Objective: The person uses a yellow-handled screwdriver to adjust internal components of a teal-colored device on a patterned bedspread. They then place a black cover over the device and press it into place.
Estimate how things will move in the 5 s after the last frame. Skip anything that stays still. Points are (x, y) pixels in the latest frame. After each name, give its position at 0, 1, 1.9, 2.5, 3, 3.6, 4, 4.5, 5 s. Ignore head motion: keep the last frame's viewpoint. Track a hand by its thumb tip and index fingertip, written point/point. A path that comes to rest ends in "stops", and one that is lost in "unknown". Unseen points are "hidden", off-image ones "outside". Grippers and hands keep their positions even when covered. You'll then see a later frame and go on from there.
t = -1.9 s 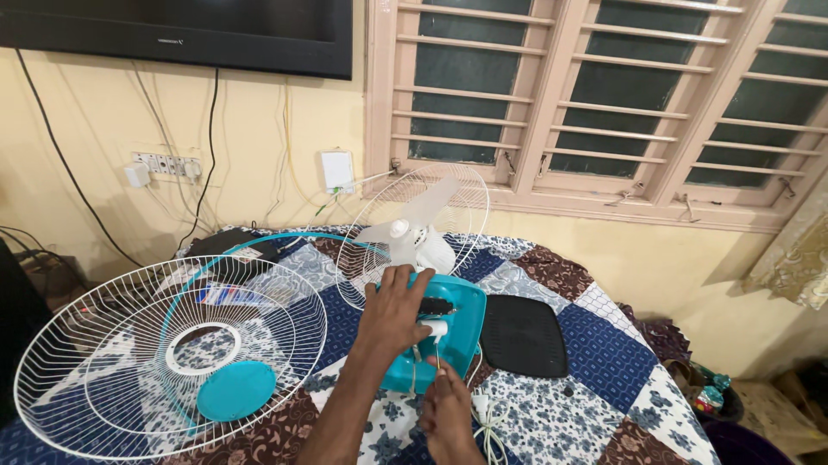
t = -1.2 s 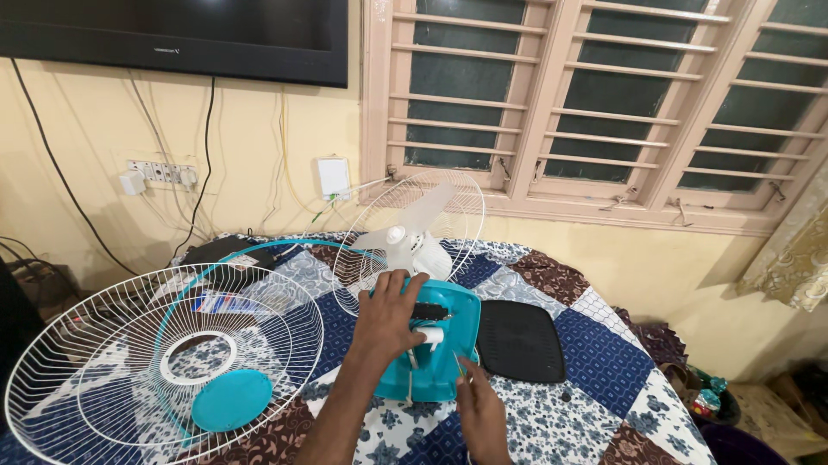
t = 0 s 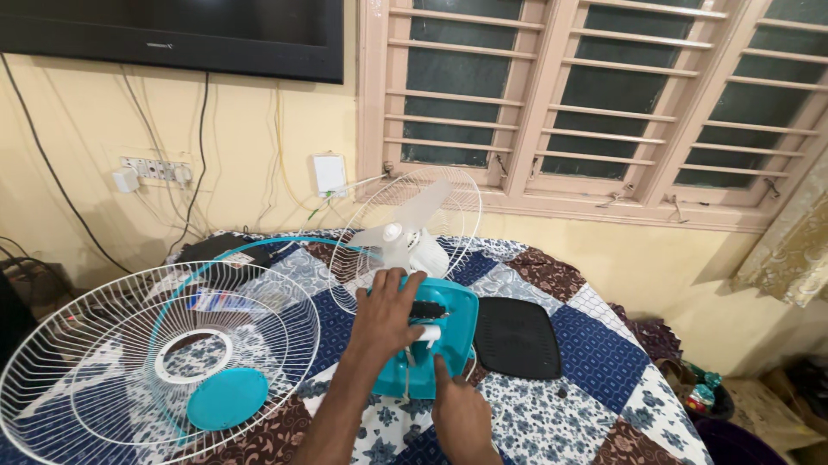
right hand: (443, 393)/(441, 354) (439, 373)/(425, 367) (452, 375)/(433, 377) (437, 380)/(436, 350) (438, 380)/(438, 353) (437, 378)/(436, 353) (432, 381)/(433, 354) (443, 383)/(440, 357) (435, 377)/(424, 368)

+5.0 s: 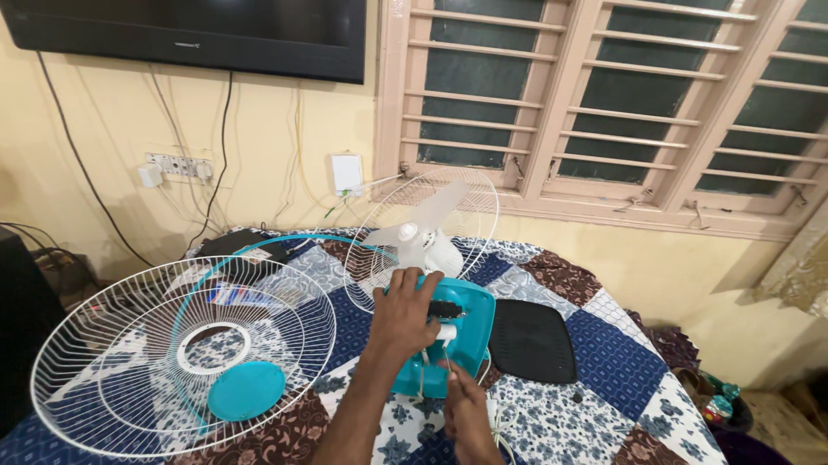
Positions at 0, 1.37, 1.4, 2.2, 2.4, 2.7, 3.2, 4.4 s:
yellow-handled screwdriver: (450, 371) (496, 384) (498, 385) (503, 395) (499, 397) (495, 407) (506, 420) (549, 425)
left hand: (433, 324)/(438, 276) (436, 342)/(437, 275) (437, 345)/(436, 275) (439, 329)/(434, 269) (413, 326)/(394, 279) (402, 383)/(386, 356) (406, 381)/(399, 364) (410, 383)/(406, 377)
right hand: (451, 378)/(439, 369) (503, 379)/(480, 382) (504, 380)/(481, 384) (500, 404)/(487, 385) (496, 408)/(492, 386) (492, 416)/(493, 405) (506, 415)/(506, 402) (516, 387)/(515, 383)

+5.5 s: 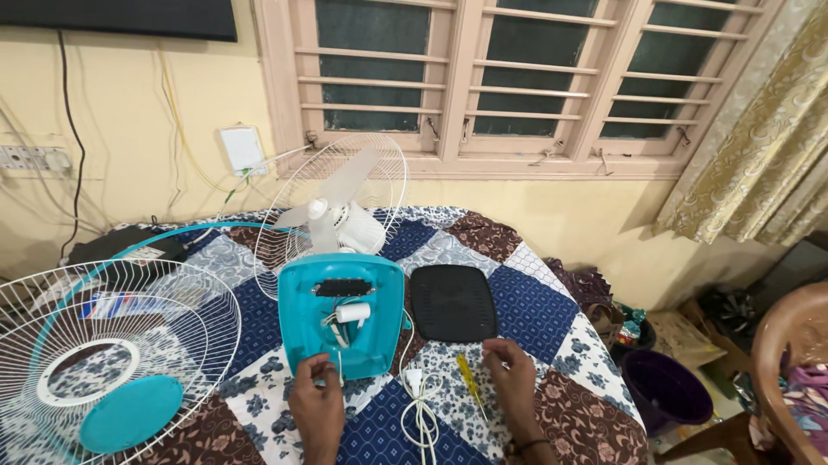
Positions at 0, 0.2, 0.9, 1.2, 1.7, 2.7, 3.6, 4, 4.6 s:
left hand: (329, 366)/(324, 360) (324, 372)/(321, 360) (299, 383)/(254, 357) (334, 386)/(282, 346) (343, 389)/(333, 369) (353, 361)/(346, 366) (336, 369)/(335, 363) (340, 373)/(340, 362) (399, 359)/(401, 346)
right hand: (487, 354)/(486, 346) (472, 341)/(469, 334) (381, 344)/(382, 334) (392, 337)/(389, 337) (396, 330)/(392, 337) (391, 333)/(394, 349) (389, 340)/(390, 346) (421, 335)/(416, 330) (490, 320)/(491, 316)

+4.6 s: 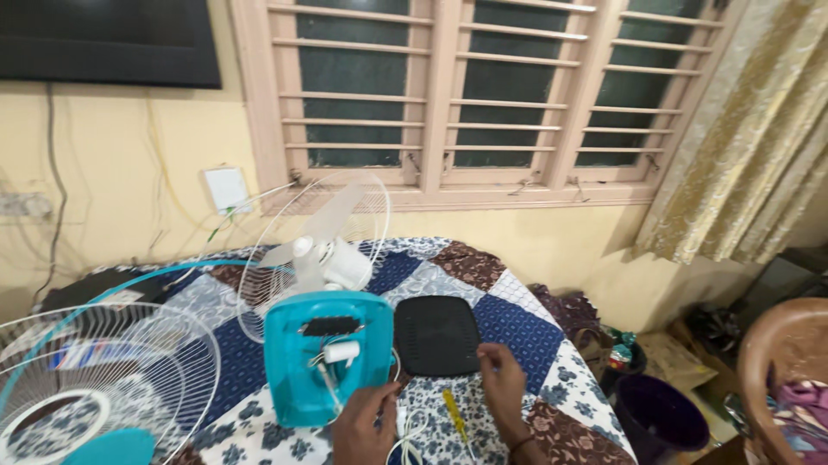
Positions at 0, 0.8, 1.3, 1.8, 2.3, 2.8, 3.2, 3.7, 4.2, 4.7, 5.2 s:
black plastic base cover: (437, 336) (439, 333) (441, 338) (456, 334) (476, 331) (453, 349) (396, 359) (379, 359) (342, 376) (333, 380) (373, 418)
left hand: (390, 398)/(392, 384) (429, 373)/(411, 345) (425, 372)/(415, 357) (419, 368)/(420, 335) (408, 383)/(407, 357) (347, 405)/(349, 391) (324, 379)/(334, 365) (323, 381)/(316, 364) (275, 385)/(277, 373) (266, 390)/(260, 380) (360, 394)/(370, 393)
right hand: (483, 353)/(484, 348) (469, 364)/(487, 339) (463, 364)/(477, 371) (495, 362)/(492, 360) (513, 374)/(511, 367) (499, 387)/(491, 387) (461, 381)/(448, 372) (450, 377)/(432, 370) (400, 404)/(391, 399) (422, 399)/(395, 406) (384, 420)/(379, 408)

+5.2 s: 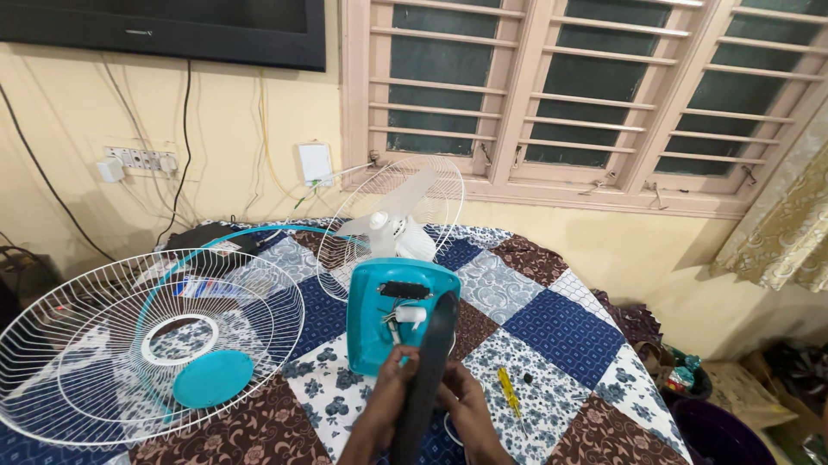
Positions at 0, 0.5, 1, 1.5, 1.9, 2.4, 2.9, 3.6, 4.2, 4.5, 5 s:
black plastic base cover: (426, 375) (400, 364) (408, 360) (415, 352) (420, 346) (423, 345) (422, 344) (422, 346) (413, 321) (416, 322) (426, 320)
left hand: (416, 353)/(423, 354) (399, 362)/(433, 375) (412, 361)/(432, 365) (333, 347)/(344, 344) (337, 284)/(340, 276) (388, 283)/(390, 252) (386, 296)/(381, 253) (379, 288)/(378, 253) (349, 270)/(364, 234) (392, 279)/(386, 250) (402, 295)/(387, 253)
right hand: (434, 380)/(430, 370) (430, 370)/(426, 360) (447, 374)/(441, 362) (457, 370)/(456, 354) (461, 368)/(461, 358) (463, 369)/(464, 358) (462, 371)/(463, 358) (462, 368)/(461, 354) (457, 328)/(455, 312) (459, 330)/(459, 312) (467, 337)/(463, 325)

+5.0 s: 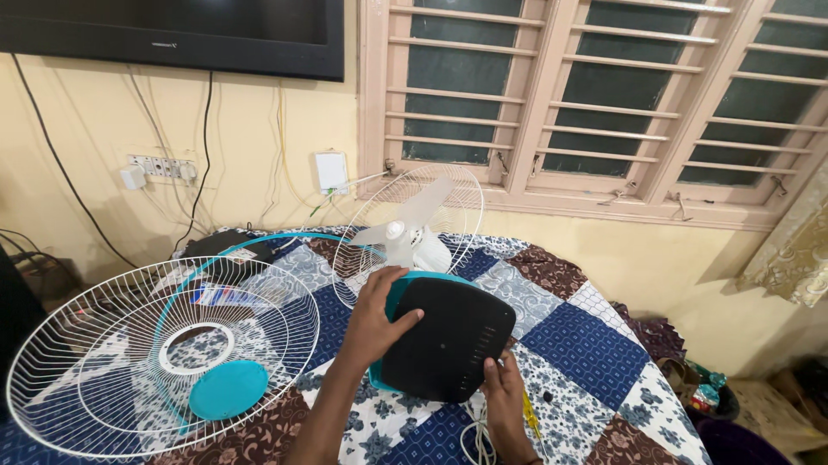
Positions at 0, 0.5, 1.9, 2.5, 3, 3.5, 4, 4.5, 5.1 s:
black plastic base cover: (445, 340) (433, 349) (429, 341) (428, 341) (425, 342) stops
left hand: (421, 314)/(406, 270) (397, 310)/(392, 303) (402, 300)/(400, 266) (390, 296)/(384, 269) stops
right hand: (487, 358)/(483, 345) (480, 364)/(471, 355) (468, 385)/(461, 374) (467, 384)/(461, 372) (464, 384)/(470, 365) (461, 386)/(466, 369) (476, 343)/(495, 329) (453, 287)/(445, 276) (455, 295)/(453, 285)

